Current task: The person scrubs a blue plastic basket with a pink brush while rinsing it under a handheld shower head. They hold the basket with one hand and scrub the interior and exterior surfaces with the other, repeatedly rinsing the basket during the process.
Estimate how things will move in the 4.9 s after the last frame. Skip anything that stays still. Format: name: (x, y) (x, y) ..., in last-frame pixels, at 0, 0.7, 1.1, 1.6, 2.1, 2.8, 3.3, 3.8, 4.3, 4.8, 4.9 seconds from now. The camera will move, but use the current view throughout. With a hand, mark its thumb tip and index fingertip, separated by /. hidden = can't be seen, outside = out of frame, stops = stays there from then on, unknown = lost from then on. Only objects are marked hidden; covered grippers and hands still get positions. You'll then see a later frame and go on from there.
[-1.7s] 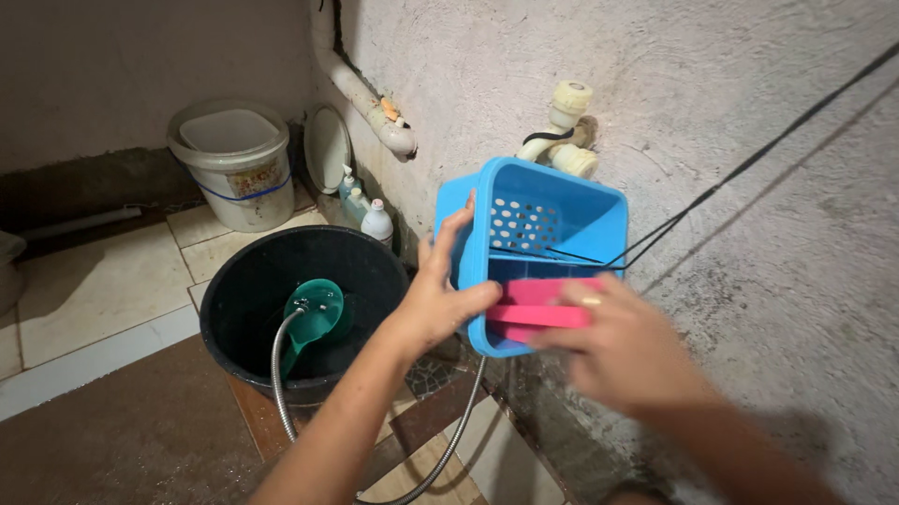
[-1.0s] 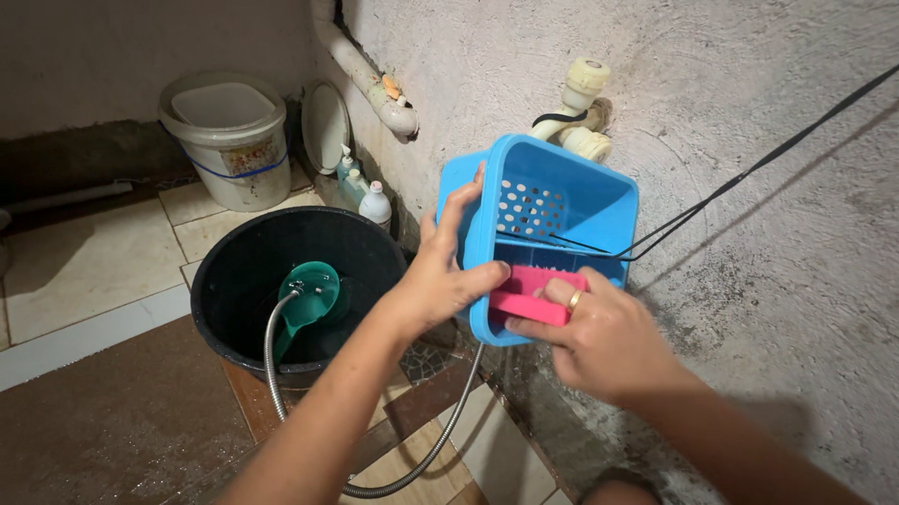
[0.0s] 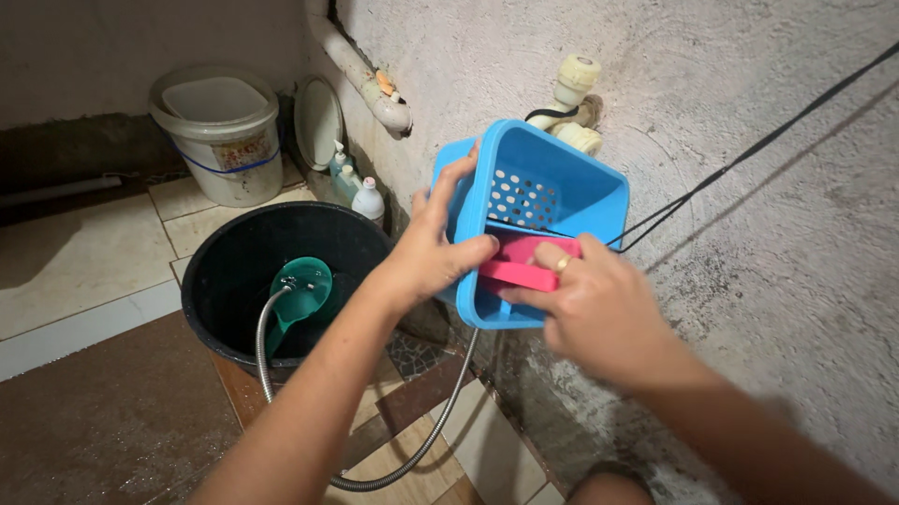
blue plastic basket: (535, 222) (535, 224) (538, 224) (537, 228) (534, 224) (539, 231) (534, 225) (546, 228) (550, 231) stops
pink scrub brush: (530, 264) (534, 271) (535, 276) (539, 270) (531, 266) (536, 272) (579, 325) (590, 333) (551, 344) (540, 311) (569, 298)
left hand: (493, 252)/(472, 160) (488, 243)/(467, 155) (489, 242)/(467, 154) (489, 242)/(470, 152) (490, 241)/(478, 145) (496, 240)/(472, 147) (490, 240)/(476, 144) (499, 235)/(480, 140) (499, 233)/(486, 138) (504, 233)/(485, 139) (506, 239)/(486, 142)
right hand: (554, 318)/(504, 295) (577, 322)/(524, 305) (578, 328)/(525, 311) (570, 314)/(514, 300) (561, 319)/(505, 290) (564, 319)/(505, 302) (611, 373)/(577, 334) (575, 364)/(632, 313) (536, 394)/(558, 336) (525, 350)/(567, 297) (550, 335)/(585, 287)

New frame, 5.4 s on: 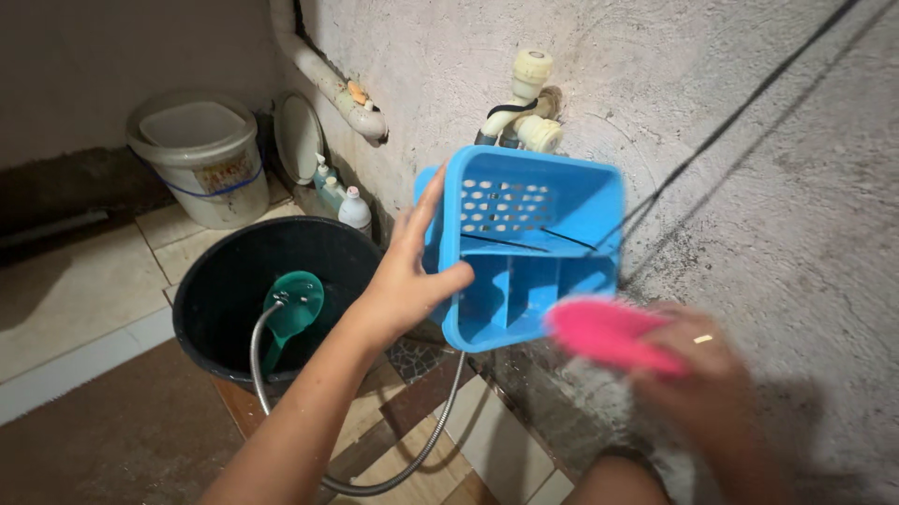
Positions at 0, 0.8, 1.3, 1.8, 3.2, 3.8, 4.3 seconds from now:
blue plastic basket: (527, 244) (512, 247) (497, 250) (494, 244) (498, 238) (502, 241) (529, 255)
pink scrub brush: (615, 337) (610, 382) (552, 388) (543, 372) (525, 370) (611, 327) (615, 307)
left hand: (468, 272)/(444, 169) (433, 278)/(403, 180) (441, 287)/(402, 177) (459, 278)/(421, 162) (462, 272)/(428, 157) (462, 272)/(425, 171) (459, 279)/(432, 191)
right hand: (637, 368)/(645, 344) (634, 339)/(591, 329) (545, 385)/(466, 327) (546, 341)/(469, 315) (531, 339)/(501, 316) (596, 312)/(581, 273) (601, 290)/(631, 268)

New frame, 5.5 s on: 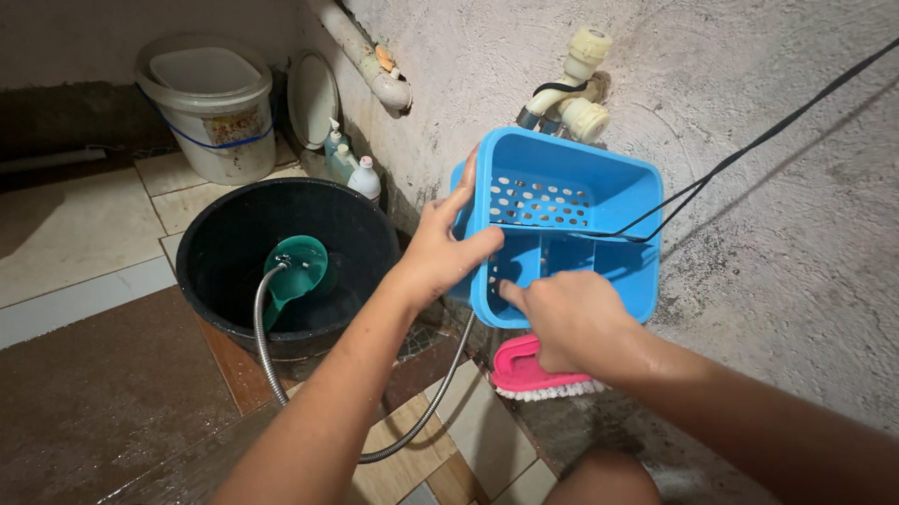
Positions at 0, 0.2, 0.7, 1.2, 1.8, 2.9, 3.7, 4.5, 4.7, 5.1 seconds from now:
blue plastic basket: (563, 229) (563, 231) (562, 232) (561, 235) (565, 241) (558, 236) (571, 235) (550, 212) stops
pink scrub brush: (548, 368) (544, 370) (528, 366) (639, 352) (582, 291) (565, 263) (548, 321) (634, 311) (596, 315) (617, 298)
left hand: (496, 242)/(471, 159) (499, 239)/(477, 155) (494, 240)/(474, 154) (498, 249)/(475, 158) (512, 255)/(479, 176) (516, 276)/(470, 176) (529, 255)/(481, 167) (475, 229)/(453, 148) (474, 226)/(459, 146) (470, 221)/(460, 146)
right hand: (553, 338)/(507, 288) (551, 339)/(512, 294) (535, 328)/(514, 300) (634, 345)/(642, 314) (597, 301)/(609, 265) (546, 295)/(544, 288) (535, 285)/(536, 260) (624, 300)/(640, 279) (598, 311)/(618, 290) (611, 288)/(631, 262)

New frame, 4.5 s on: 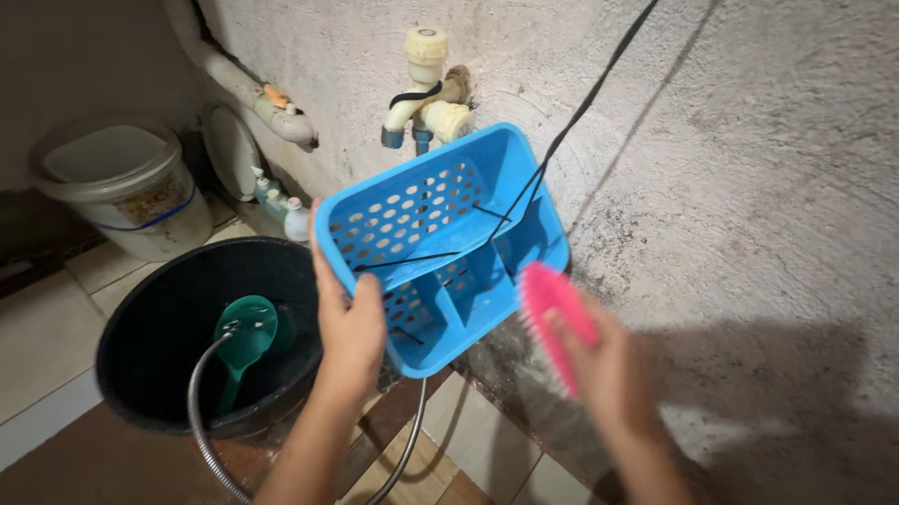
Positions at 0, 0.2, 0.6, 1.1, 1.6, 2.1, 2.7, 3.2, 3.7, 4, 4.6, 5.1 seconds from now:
blue plastic basket: (442, 245) (438, 246) (441, 252) (442, 254) (449, 257) (450, 261) (441, 259) (443, 260) (437, 265) (434, 262) (446, 262) (449, 258)
pink scrub brush: (558, 325) (530, 332) (538, 315) (489, 351) (601, 299) (547, 315) (499, 315) (489, 314) (483, 318) (497, 316) (483, 320) (489, 324)
left hand: (366, 285)/(318, 207) (364, 282)/(323, 204) (360, 277)/(325, 203) (363, 278)/(330, 209) (370, 288)/(325, 220) (369, 299)/(325, 225) (359, 292)/(317, 230) (358, 294)/(314, 231) (356, 302)/(310, 239) (354, 301)/(308, 239) (361, 297)/(311, 234) (470, 267)/(447, 213)
right hand: (544, 318)/(559, 288) (529, 329)/(549, 300) (527, 308)/(546, 272) (489, 332)/(499, 296) (611, 327)/(618, 298) (555, 305)/(543, 279) (491, 302)/(490, 289) (495, 308)/(486, 307) (489, 311)/(471, 309) (498, 310)/(490, 311) (485, 310)/(472, 310) (474, 304)/(483, 306)

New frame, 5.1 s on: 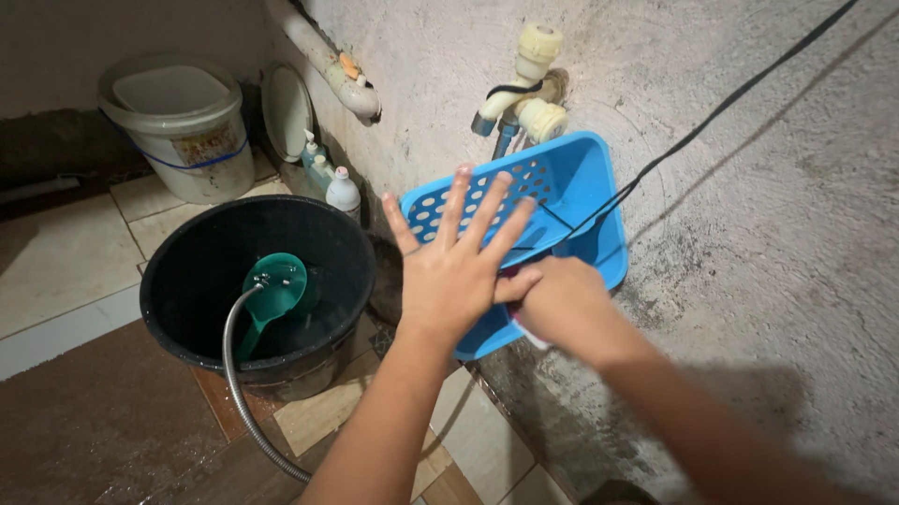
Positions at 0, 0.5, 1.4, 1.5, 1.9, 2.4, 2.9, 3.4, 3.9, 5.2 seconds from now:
pink scrub brush: (528, 317) (536, 311) (537, 307) (552, 317) (544, 339) (548, 326) (554, 326) (536, 304) (614, 319) (567, 268)
left hand: (531, 256)/(523, 198) (495, 260)/(506, 244) (488, 263)/(496, 249) (487, 264)/(494, 250) (487, 267)/(490, 251) (484, 266)/(489, 252) (485, 270)/(485, 252) (483, 257)/(484, 250) (488, 256)/(488, 255) (483, 249)/(485, 253)
right hand: (518, 294)/(525, 298) (540, 305)/(518, 306) (543, 307)/(516, 305) (561, 305)/(530, 304) (557, 353)/(536, 321) (559, 364)/(546, 314) (571, 343)/(541, 320) (524, 294)/(522, 294) (648, 370)/(629, 297) (546, 300)/(547, 288)

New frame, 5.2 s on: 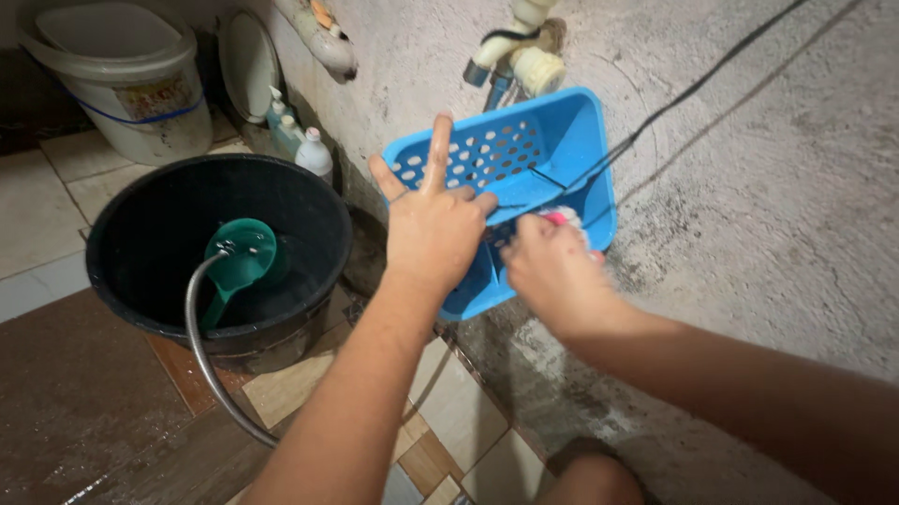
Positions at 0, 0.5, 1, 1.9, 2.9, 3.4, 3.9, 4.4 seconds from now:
blue plastic basket: (501, 201) (503, 199) (507, 200) (514, 202) (519, 210) (508, 213) stops
pink scrub brush: (560, 231) (554, 228) (555, 236) (566, 237) (561, 240) (659, 275) (543, 276) (516, 261)
left hand: (477, 210)/(478, 216) (479, 213)/(479, 215) (481, 219)/(480, 213) (483, 204)/(524, 150) (488, 205)/(532, 152) (500, 228)/(526, 161) (483, 211)/(524, 164) (478, 202)/(519, 164)
right hand: (539, 265)/(539, 252) (526, 265)/(530, 257) (513, 263)/(538, 263) (542, 269)/(522, 250) (533, 262)/(528, 256) (676, 325)/(664, 231) (556, 306)/(527, 255) (537, 290)/(544, 277)

